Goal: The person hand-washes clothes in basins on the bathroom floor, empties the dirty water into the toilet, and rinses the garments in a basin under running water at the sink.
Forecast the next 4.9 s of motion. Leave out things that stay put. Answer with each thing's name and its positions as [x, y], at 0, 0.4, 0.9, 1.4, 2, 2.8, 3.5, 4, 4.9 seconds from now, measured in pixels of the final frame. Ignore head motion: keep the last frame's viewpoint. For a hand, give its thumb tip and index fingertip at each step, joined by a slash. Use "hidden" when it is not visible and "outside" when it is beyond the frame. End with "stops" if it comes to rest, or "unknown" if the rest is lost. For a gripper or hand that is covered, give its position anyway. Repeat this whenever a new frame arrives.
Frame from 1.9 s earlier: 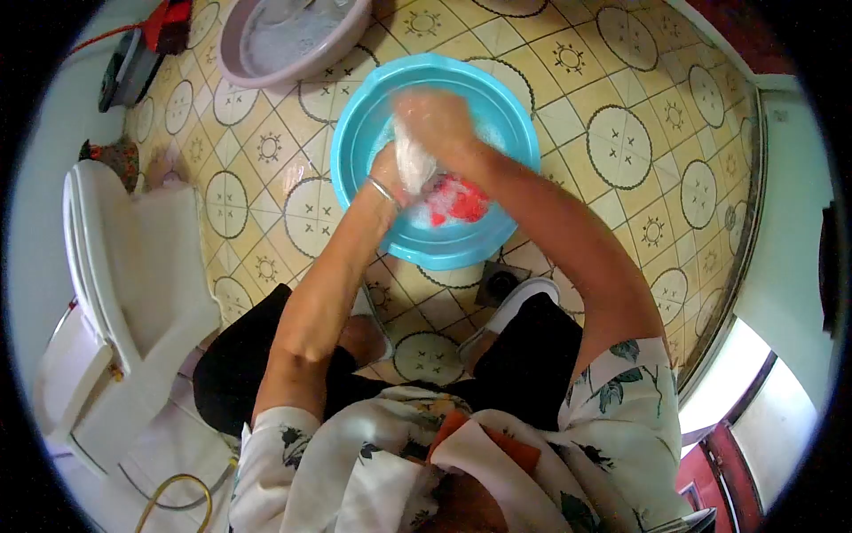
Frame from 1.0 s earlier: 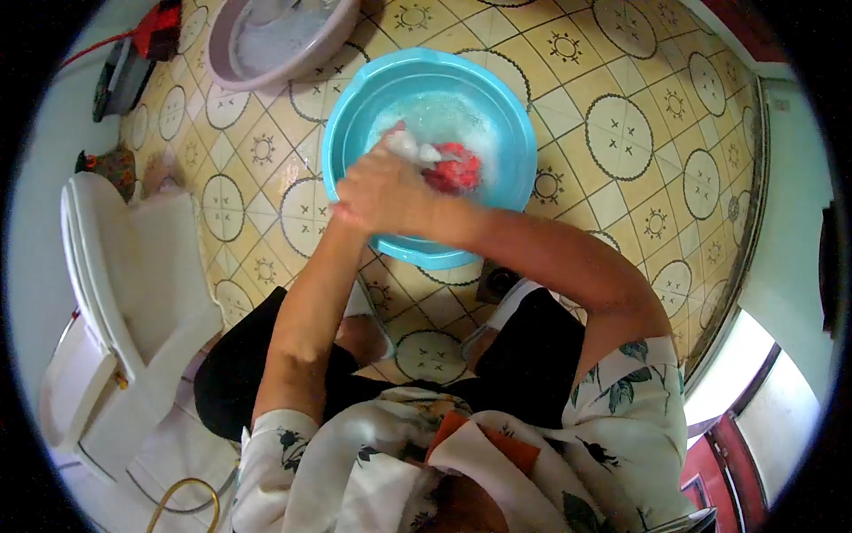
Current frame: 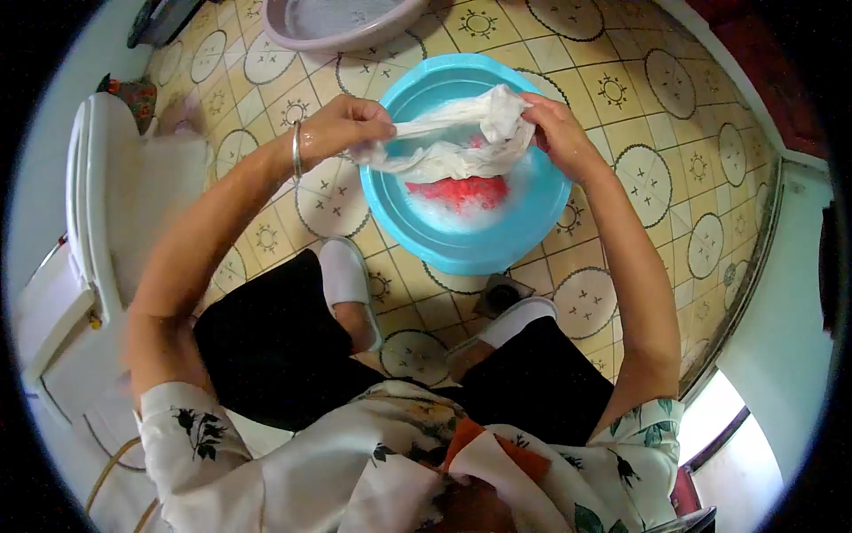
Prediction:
white garment: [459, 137] [436, 145] [447, 143] [433, 116] [407, 103] [426, 105] [371, 135] [361, 107] [424, 99]
left hand: [387, 136]/[386, 140] [402, 132]/[405, 131] [374, 150]/[368, 136] [355, 97]/[363, 101] [365, 45]/[425, 55] [363, 109]/[394, 124] [376, 97]/[412, 76] [247, 49]/[321, 26] [282, 43]/[308, 56]
right hand: [525, 113]/[502, 108] [469, 134]/[464, 117] [489, 139]/[479, 129] [517, 106]/[513, 106] [429, 200]/[423, 184] [461, 140]/[457, 108] [446, 85]/[431, 87] [490, 149]/[479, 147] [555, 53]/[541, 68]

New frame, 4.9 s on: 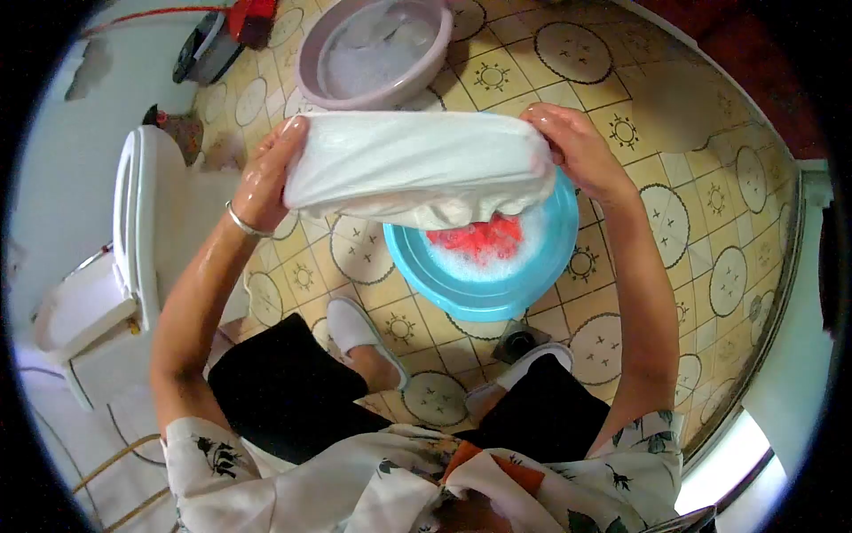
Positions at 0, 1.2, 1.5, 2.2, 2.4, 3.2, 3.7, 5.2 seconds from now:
white garment: [418, 167] [436, 237] [458, 249] [420, 184] [462, 185] [479, 256] [473, 222] [461, 235]
left hand: [300, 120]/[324, 129] [403, 167]/[393, 141] [449, 230]/[442, 238] [350, 121]/[375, 121] [402, 172]/[415, 148] [463, 252]/[460, 246] [448, 220]/[438, 209] [433, 191]/[448, 193]
right hand: [533, 110]/[524, 126] [446, 218]/[443, 227] [484, 187]/[481, 223] [526, 183]/[512, 187] [534, 155]/[520, 163] [496, 265]/[499, 260] [484, 195]/[505, 187] [441, 212]/[445, 204]

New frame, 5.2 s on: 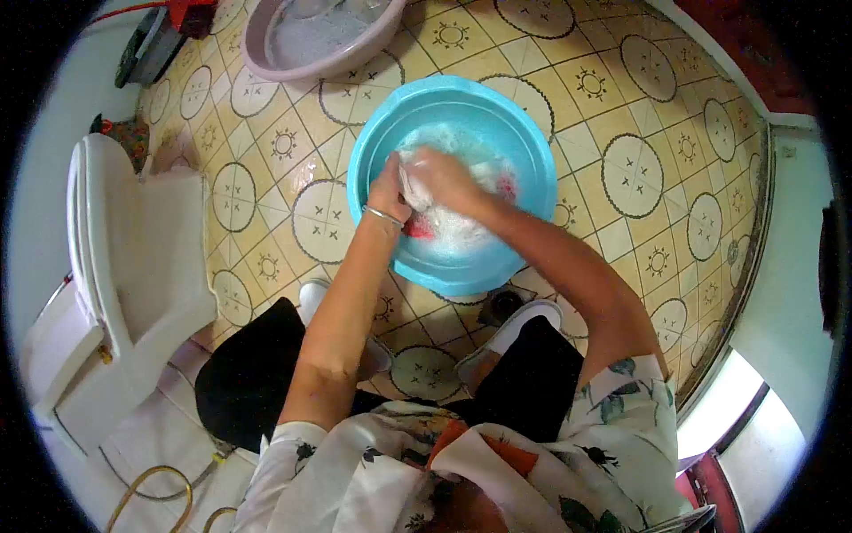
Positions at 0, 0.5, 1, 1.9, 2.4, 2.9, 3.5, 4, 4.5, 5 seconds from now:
white garment: [433, 197] [446, 206] [442, 190] [445, 187] [410, 189] [445, 178] [395, 172] [440, 180] [426, 180] [430, 154]
left hand: [398, 154]/[414, 155] [415, 149]/[430, 150] [405, 157]/[425, 156] [413, 143]/[442, 150] [388, 153]/[412, 158] [401, 146]/[429, 146] [409, 158]/[421, 160] [396, 152]/[411, 164] [387, 155]/[431, 162] [382, 145]/[397, 156]
right hand: [411, 175]/[413, 166] [414, 158]/[422, 165] [455, 147]/[466, 145] [438, 124]/[441, 119] [355, 231]/[363, 223] [459, 131]/[464, 119] [356, 221]/[365, 212] [464, 155]/[467, 147] [350, 245]/[358, 235] [458, 156]/[460, 134]

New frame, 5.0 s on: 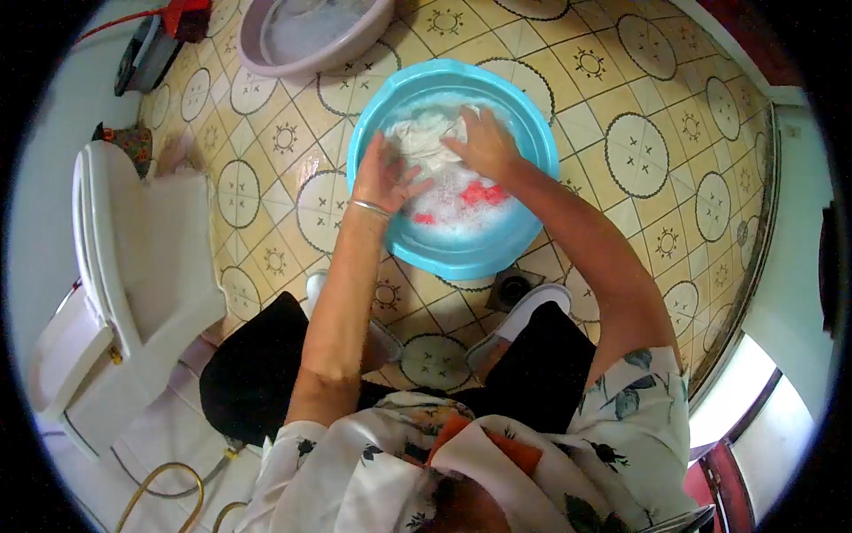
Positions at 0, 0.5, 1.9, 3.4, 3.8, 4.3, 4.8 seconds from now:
white garment: [429, 139] [408, 172] [412, 170] [452, 208] [470, 208] stops
red garment: [473, 197] [473, 197] hidden hidden [426, 155] [439, 159] [444, 133]
left hand: [380, 132]/[397, 143] [386, 146]/[411, 145] [409, 139]/[431, 129] [460, 195]/[464, 196] [484, 214]/[461, 166] [419, 164]/[412, 156] [418, 147]/[403, 130]
right hand: [458, 140]/[458, 118] [345, 242]/[347, 224] [397, 130]/[401, 127] [465, 179]/[464, 166] [419, 147]/[424, 153] [464, 136]/[468, 132] [459, 84]/[446, 83]

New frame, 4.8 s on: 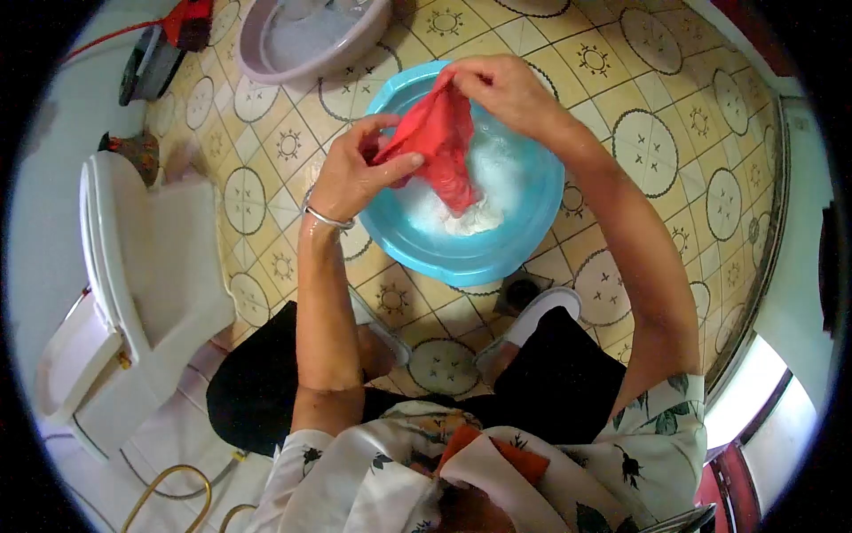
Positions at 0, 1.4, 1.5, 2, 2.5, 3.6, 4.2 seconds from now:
red garment: [434, 139] [403, 147] [432, 151] [453, 179] [388, 160] [414, 160] [435, 156]
left hand: [415, 152]/[401, 135] [291, 105]/[343, 81] [329, 101]/[378, 108] [446, 146]/[447, 155] [293, 97]/[330, 97] [380, 125]/[410, 122] [416, 129]/[418, 128]
right hand: [455, 86]/[443, 85] [484, 112]/[469, 138] [488, 103]/[460, 119] [431, 130]/[431, 144] [475, 139]/[481, 154] [416, 129]/[413, 131] [459, 119]/[470, 121]

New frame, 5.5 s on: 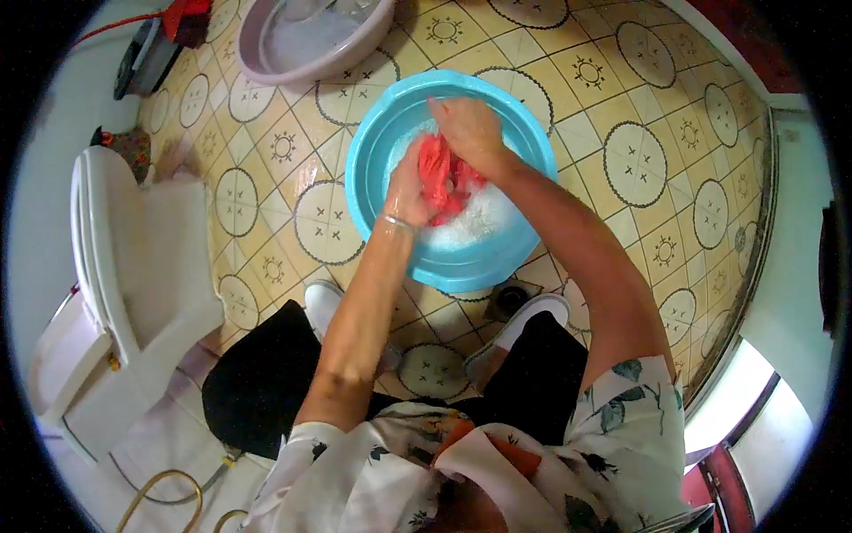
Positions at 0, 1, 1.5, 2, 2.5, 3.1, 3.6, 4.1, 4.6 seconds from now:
red garment: [443, 177] [435, 174] [433, 177] [433, 193] [429, 174] [453, 173] [434, 177] [416, 174] [428, 179]
left hand: [415, 140]/[430, 134] [403, 158]/[419, 149] [390, 150]/[413, 144] [423, 148]/[442, 144] [395, 139]/[412, 142] [401, 151]/[428, 150] [418, 138]/[439, 143] [397, 139]/[415, 135] [406, 155]/[419, 154]
right hand: [433, 126]/[440, 123] [391, 181]/[399, 181] [449, 145]/[452, 140] [407, 161]/[414, 162] [428, 121]/[432, 137] [387, 178]/[398, 179] [421, 127]/[429, 124] [458, 150]/[473, 161] [420, 163]/[430, 161]

